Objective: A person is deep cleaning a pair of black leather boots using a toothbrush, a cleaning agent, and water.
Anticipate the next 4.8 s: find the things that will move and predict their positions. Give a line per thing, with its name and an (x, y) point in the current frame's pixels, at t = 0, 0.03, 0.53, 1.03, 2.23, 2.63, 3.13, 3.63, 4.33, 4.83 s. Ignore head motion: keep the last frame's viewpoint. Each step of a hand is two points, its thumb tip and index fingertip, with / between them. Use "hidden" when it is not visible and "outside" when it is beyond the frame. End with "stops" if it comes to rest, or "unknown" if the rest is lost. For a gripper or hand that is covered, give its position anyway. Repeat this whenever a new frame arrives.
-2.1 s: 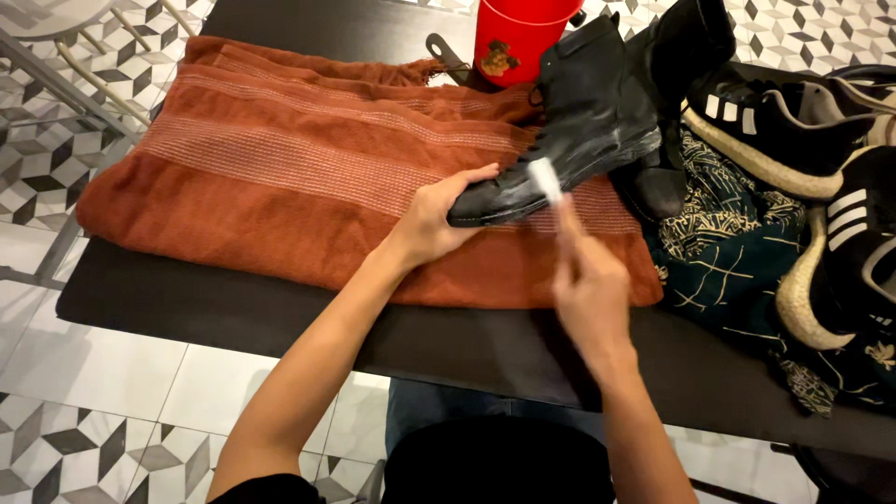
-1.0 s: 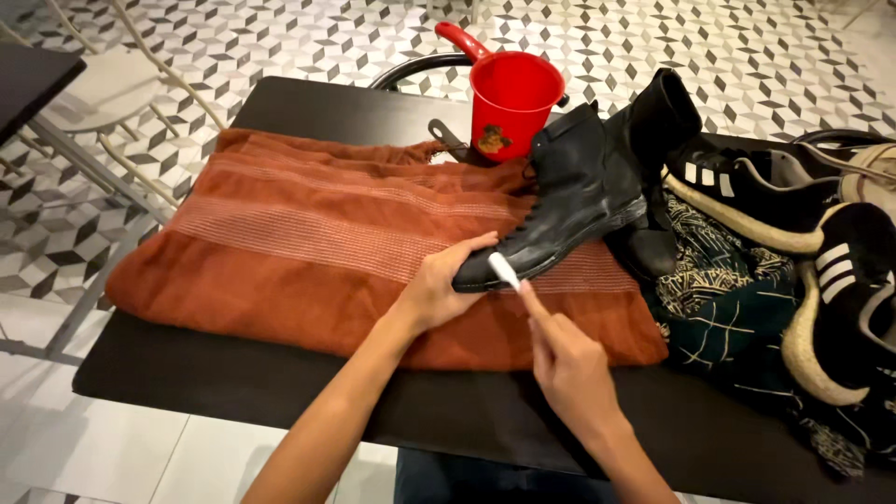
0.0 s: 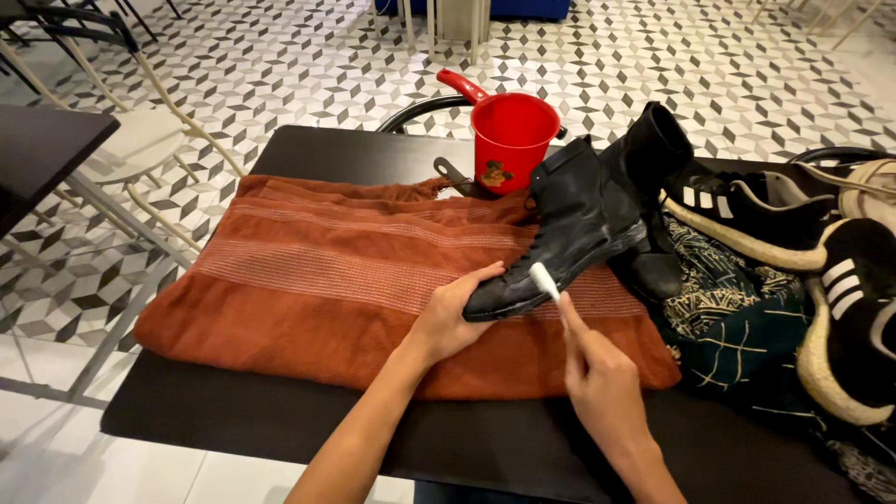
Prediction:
black leather boot: (574, 231) (574, 231) (574, 229) (564, 223) (557, 245) (550, 250) (554, 238) (551, 235) (538, 230) (541, 229)
white-headed toothbrush: (554, 294) (555, 296) (558, 293) (535, 308) (636, 235) (569, 121) (537, 138) (534, 132) (524, 135) (517, 136)
left hand: (501, 314)/(503, 267) (501, 314)/(503, 267) (500, 313)/(502, 267) (505, 308)/(500, 261) (487, 326)/(489, 282) (481, 325)/(484, 281) (481, 313)/(482, 272) (483, 308)/(481, 266) (478, 291)/(474, 258) (477, 291)/(474, 257)
right hand: (563, 346)/(558, 302) (569, 343)/(565, 298) (571, 343)/(568, 295) (563, 354)/(545, 308) (651, 279)/(642, 241) (586, 137)/(593, 137) (550, 144)/(557, 144) (555, 136)/(559, 137) (520, 146)/(520, 135) (501, 145)/(533, 118)

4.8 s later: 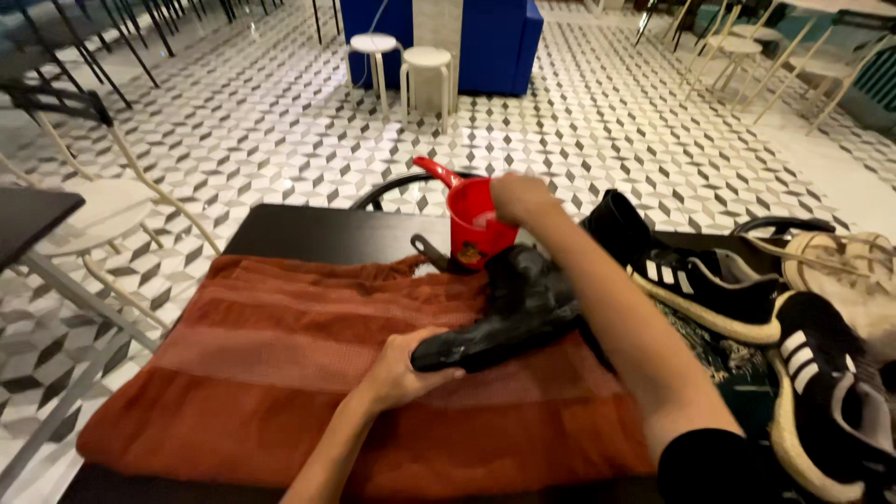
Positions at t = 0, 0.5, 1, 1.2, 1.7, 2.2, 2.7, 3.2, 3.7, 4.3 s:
black leather boot: (521, 311) (525, 322) (527, 316) (539, 314) (543, 313) (544, 310) (547, 310) (531, 309) (567, 318) (542, 307)
white-headed toothbrush: (491, 217) (527, 228) (563, 304) (543, 371) (565, 351) (544, 363) (522, 380) (595, 328) (593, 347) (587, 327)
left hand: (460, 376)/(455, 339) (472, 394)/(469, 349) (485, 393)/(477, 355) (483, 398)/(483, 356) (485, 399)/(487, 353) (481, 398)/(483, 351) (484, 395)/(482, 349) (488, 389)/(480, 351) (494, 394)/(498, 353) (493, 386)/(492, 344)
right hand: (477, 226)/(506, 200) (545, 243)/(547, 239) (591, 344)/(577, 329) (566, 408)/(558, 359) (578, 385)/(559, 358) (557, 391)/(539, 371) (549, 416)/(531, 393) (613, 365)/(597, 333) (608, 388)/(597, 349) (594, 359)/(579, 332)

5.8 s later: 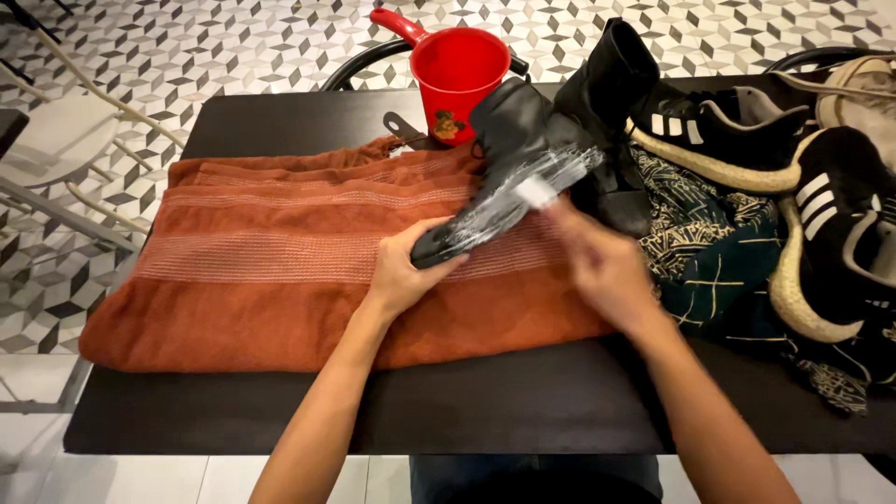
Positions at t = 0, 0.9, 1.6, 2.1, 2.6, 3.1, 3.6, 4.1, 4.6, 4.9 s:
black leather boot: (511, 171) (513, 170) (516, 175) (525, 170) (522, 173) (529, 177) (528, 179) stops
white-headed toothbrush: (550, 206) (603, 166) (570, 176) (549, 190) (593, 154) (526, 221) (578, 164) (510, 251) (554, 215) (507, 248)
left hand: (466, 260)/(454, 223) (468, 262)/(457, 224) (469, 269)/(462, 224) (464, 275)/(464, 228) stops
right hand: (566, 237)/(549, 211) (619, 220)/(605, 175) (587, 215)/(566, 183) (580, 224)/(552, 201) (583, 225)/(561, 199) (563, 249)/(531, 229) (605, 201)/(582, 168) (545, 275)/(514, 256) (571, 257)/(556, 223) (528, 290)/(509, 251)

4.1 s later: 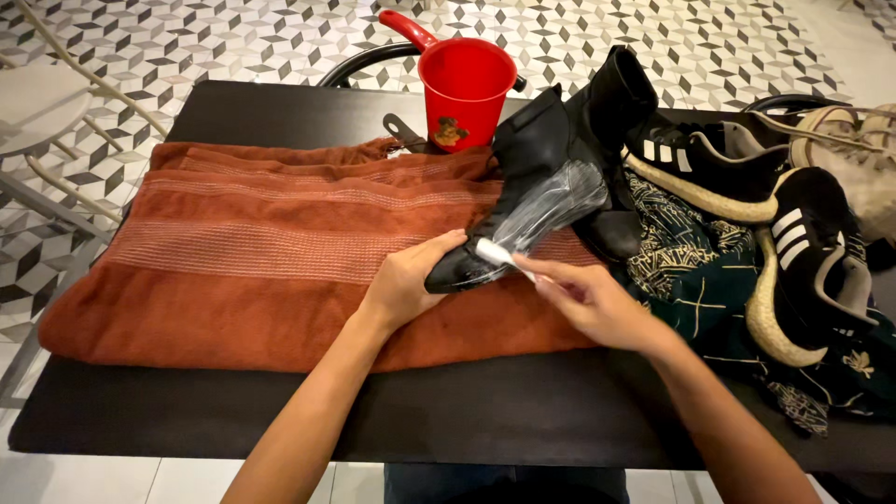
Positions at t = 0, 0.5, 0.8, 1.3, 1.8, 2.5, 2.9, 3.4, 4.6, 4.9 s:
white-headed toothbrush: (511, 262) (555, 230) (508, 259) (533, 239) (518, 251) (489, 258) (478, 266) (586, 191) (549, 216) (521, 236)
right hand: (543, 288)/(515, 267) (570, 272)/(557, 238) (525, 302)/(510, 262) (545, 286)/(539, 248) (533, 311)/(519, 260) (513, 302)/(495, 272) (502, 303)/(484, 275) (599, 239)/(589, 196) (558, 250)/(546, 238) (534, 268)/(516, 247)

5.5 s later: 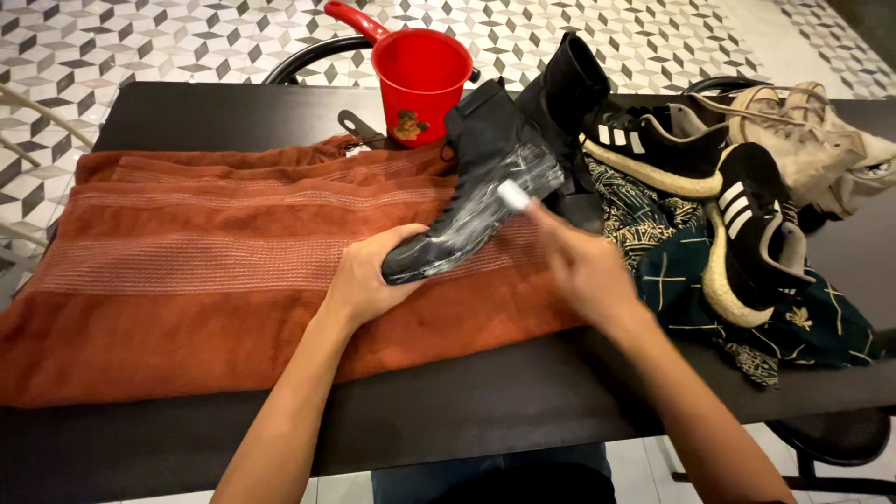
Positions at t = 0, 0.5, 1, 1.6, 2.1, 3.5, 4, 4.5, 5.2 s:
black leather boot: (484, 182) (485, 187) (488, 189) (482, 182) (478, 177) (490, 180) (496, 190) (505, 188) (505, 187)
white-headed toothbrush: (528, 206) (503, 205) (512, 202) (550, 175) (569, 178) (503, 199) (520, 195) (509, 212) (509, 236)
left hand: (426, 280)/(427, 230) (423, 283)/(429, 234) (424, 285)/(433, 237) (427, 280)/(425, 230) (428, 275)/(422, 226) (421, 285)/(429, 235) (411, 289)/(433, 244) stops
right hand: (549, 244)/(528, 214) (529, 241)/(502, 210) (538, 234)/(514, 207) (567, 204)/(554, 177) (582, 208)/(573, 178) (536, 229)/(508, 204) (553, 223)/(528, 200) (547, 248)/(509, 212) (533, 273)/(514, 244)

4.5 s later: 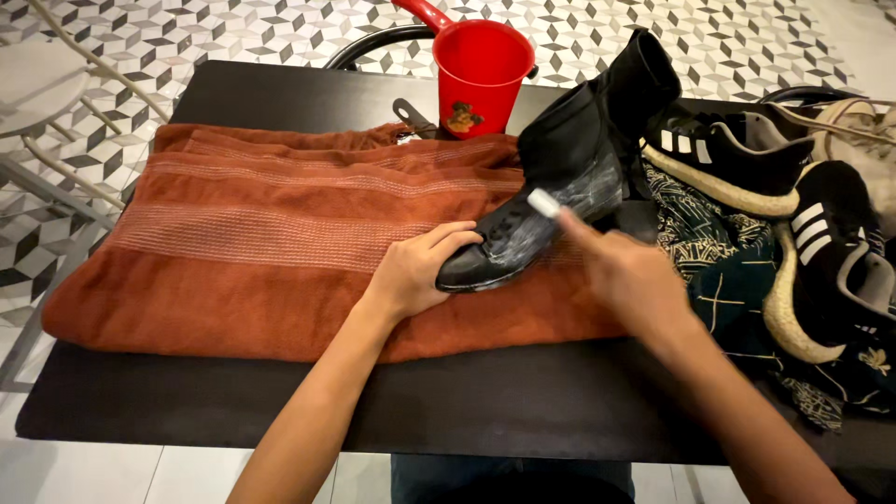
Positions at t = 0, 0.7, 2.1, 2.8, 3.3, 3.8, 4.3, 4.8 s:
black leather boot: (557, 189) (558, 187) (532, 170) (536, 169) (526, 163) (530, 165) (524, 165) (531, 170)
white-headed toothbrush: (560, 214) (557, 239) (567, 208) (540, 221) (543, 217) (525, 222) (602, 174) (489, 246)
left hand: (449, 282)/(479, 239) (452, 280)/(477, 235) (469, 263)/(469, 214) (472, 262)/(468, 215) (474, 255)/(467, 212) (475, 256)/(467, 211) (476, 254)/(469, 212) (470, 268)/(470, 221)
right hand: (596, 254)/(561, 214) (578, 280)/(561, 248) (580, 247)/(564, 212) (559, 253)/(544, 226) (567, 258)/(547, 224) (555, 264)/(530, 226) (616, 214)/(604, 173) (531, 286)/(495, 250)

